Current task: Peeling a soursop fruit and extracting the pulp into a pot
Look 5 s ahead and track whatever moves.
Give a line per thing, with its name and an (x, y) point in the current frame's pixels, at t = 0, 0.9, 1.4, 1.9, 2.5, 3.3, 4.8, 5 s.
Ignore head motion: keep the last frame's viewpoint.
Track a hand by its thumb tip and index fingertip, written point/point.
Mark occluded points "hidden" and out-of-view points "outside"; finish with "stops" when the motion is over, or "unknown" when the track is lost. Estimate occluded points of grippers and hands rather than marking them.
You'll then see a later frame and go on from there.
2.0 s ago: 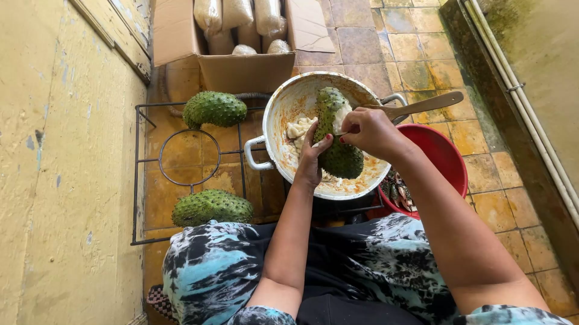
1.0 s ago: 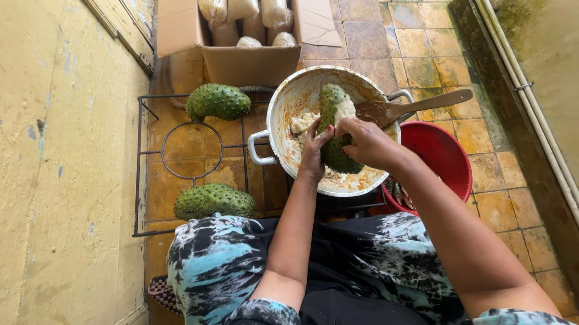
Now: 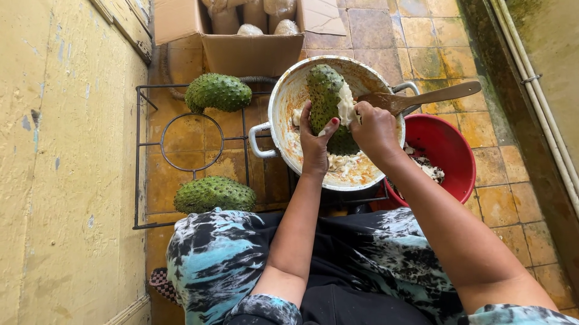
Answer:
green soursop with white pulp: (332, 110) (337, 113) (343, 117) (348, 120) (351, 126) (346, 131) (352, 141) (348, 141)
left hand: (338, 120)/(309, 102) (339, 123)/(319, 103) (343, 131)/(326, 108) (342, 132)/(327, 110) (338, 135)/(333, 116) (329, 125)/(341, 120) (335, 132)/(348, 128) (330, 128)/(340, 126)
right hand: (354, 120)/(356, 114) (357, 112)/(354, 105) (361, 114)/(360, 111) (365, 119)/(362, 109) (370, 119)/(358, 109) (372, 109)/(359, 79) (372, 114)/(367, 97) (368, 109)/(373, 94)

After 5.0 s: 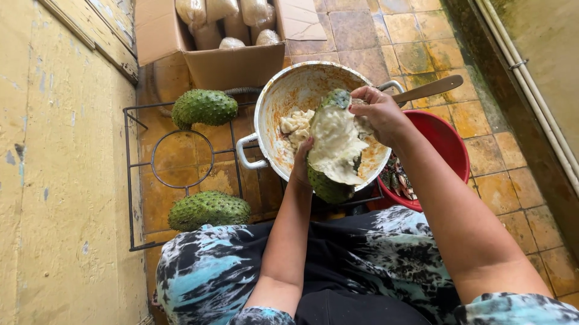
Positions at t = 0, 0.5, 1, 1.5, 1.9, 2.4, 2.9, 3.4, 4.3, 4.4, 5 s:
green soursop with white pulp: (333, 145) (328, 144) (332, 141) (320, 137) (329, 145) (336, 154) (340, 156) (344, 160) (341, 157) (341, 156) (337, 153)
left hand: (314, 134)/(325, 131) (311, 133)/(320, 133) (316, 130)/(329, 131) (291, 145)/(304, 142) (297, 157)/(308, 153) (324, 136)/(336, 128) (320, 134)/(329, 130) (324, 140)/(331, 138) (321, 142)/(324, 142) (318, 141)/(323, 142) (323, 135)/(331, 135)
right hand: (348, 114)/(352, 98) (346, 127)/(344, 108) (354, 113)/(356, 104) (438, 138)/(445, 126) (358, 111)/(351, 81) (359, 109)/(354, 106) (365, 119)/(355, 113) (363, 111)/(356, 108) (366, 112)/(358, 107) (367, 108)/(358, 105) (368, 109)/(366, 106)

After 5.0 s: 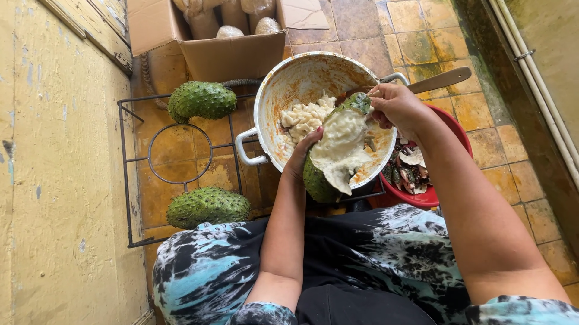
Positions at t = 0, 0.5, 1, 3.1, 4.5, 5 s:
green soursop with white pulp: (338, 147) (336, 144) (335, 140) (334, 133) (342, 132) (336, 118)
left hand: (325, 128)/(333, 128) (329, 133)/(337, 130) (323, 163)/(327, 159) (305, 121)/(336, 116) (353, 139)/(325, 107) (345, 138)/(325, 116)
right hand: (371, 101)/(369, 98) (368, 96)/(365, 94) (367, 93)/(362, 87) (448, 142)/(443, 128) (340, 115)/(344, 100) (321, 138)/(314, 138)

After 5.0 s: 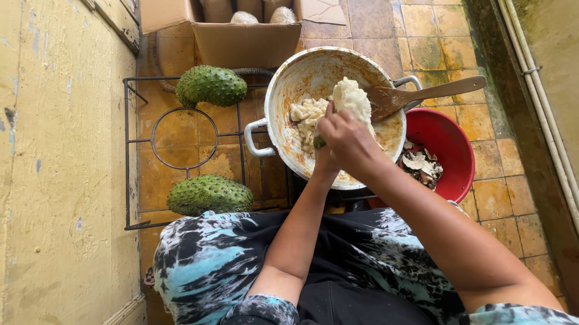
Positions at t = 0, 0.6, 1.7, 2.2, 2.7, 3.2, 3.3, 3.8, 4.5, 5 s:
green soursop with white pulp: (351, 116) (331, 115) (340, 118) (339, 116) (331, 118) (330, 120) (330, 120) (328, 120) (339, 108) (340, 115)
left hand: (357, 137)/(339, 113) (315, 110)/(321, 104) (332, 120)/(319, 97) (329, 121)/(316, 97) (311, 116)/(315, 102) (311, 111)/(324, 105) (309, 112)/(324, 107) (308, 113)/(319, 106) (311, 101)/(331, 95) (340, 121)/(329, 104)
right hand: (334, 134)/(328, 134) (395, 119)/(402, 106) (351, 138)/(355, 127) (360, 125)/(359, 119) (360, 128)/(363, 119) (351, 127)/(356, 116) (351, 122)/(358, 118) (355, 124)/(355, 112) (365, 106)/(363, 98) (359, 113)/(361, 101)

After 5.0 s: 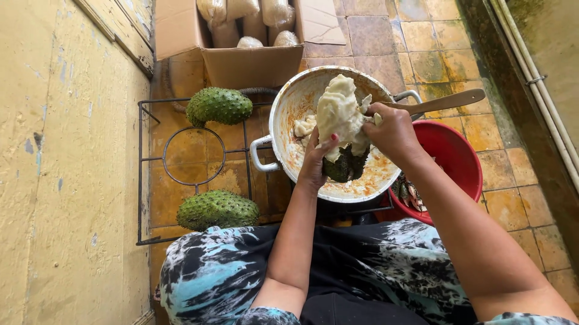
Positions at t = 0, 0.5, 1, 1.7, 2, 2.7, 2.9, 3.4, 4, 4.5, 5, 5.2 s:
green soursop with white pulp: (342, 127) (343, 127) (336, 122) (332, 125) (333, 127) (337, 127) (340, 130) (333, 139) (322, 134) (322, 124) (334, 120) (332, 120)
large ragged piece of soursop peel: hidden hidden hidden (371, 121) (368, 121) (372, 123) (371, 124) (375, 131) (445, 127) (442, 148) (439, 171) (439, 171)
left hand: (341, 133)/(331, 117) (339, 135)/(330, 119) (338, 134)/(322, 113) (322, 136)/(321, 122) (324, 139)/(320, 123) (328, 142)/(326, 123) (327, 144)/(327, 127) (314, 144)/(323, 138) (314, 137)/(326, 130) (310, 131)/(315, 121) (338, 137)/(313, 109) (336, 136)/(312, 110)
right hand: (360, 125)/(362, 113) (359, 123)/(363, 115) (355, 138)/(360, 130) (358, 138)/(361, 123) (357, 138)/(359, 122) (356, 129)/(358, 121) (362, 126)/(361, 120) (354, 130)/(362, 122) (437, 123)/(436, 121) (365, 138)/(369, 131) (346, 143)/(347, 135) (352, 145)/(351, 135)

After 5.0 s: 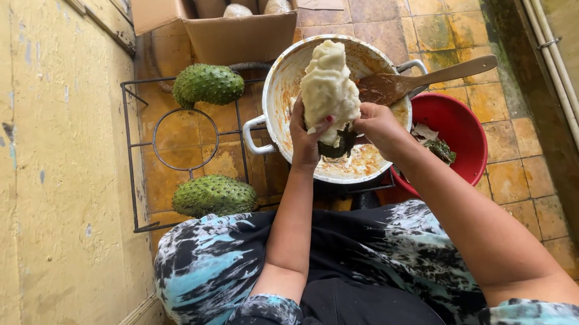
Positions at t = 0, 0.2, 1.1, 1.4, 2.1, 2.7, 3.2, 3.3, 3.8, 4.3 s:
green soursop with white pulp: (329, 99) (327, 100) (312, 104) (314, 105) (317, 109) (321, 112) (310, 110) (309, 108) (306, 104) (312, 110)
left hand: (333, 119)/(306, 88) (331, 118)/(305, 90) (299, 113)/(306, 102) (299, 115)/(309, 104) (298, 116)/(310, 107) (298, 118)/(310, 110) (302, 114)/(312, 105) (299, 114)/(308, 105) (291, 118)/(300, 107) (297, 121)/(305, 110)
right hand: (343, 125)/(343, 115) (349, 125)/(348, 115) (353, 115)/(347, 104) (350, 112)/(351, 107) (354, 113)/(351, 108) (355, 118)/(347, 114) (346, 113)/(346, 111) (349, 112)/(346, 106) (343, 131)/(342, 109) (346, 136)/(345, 118)

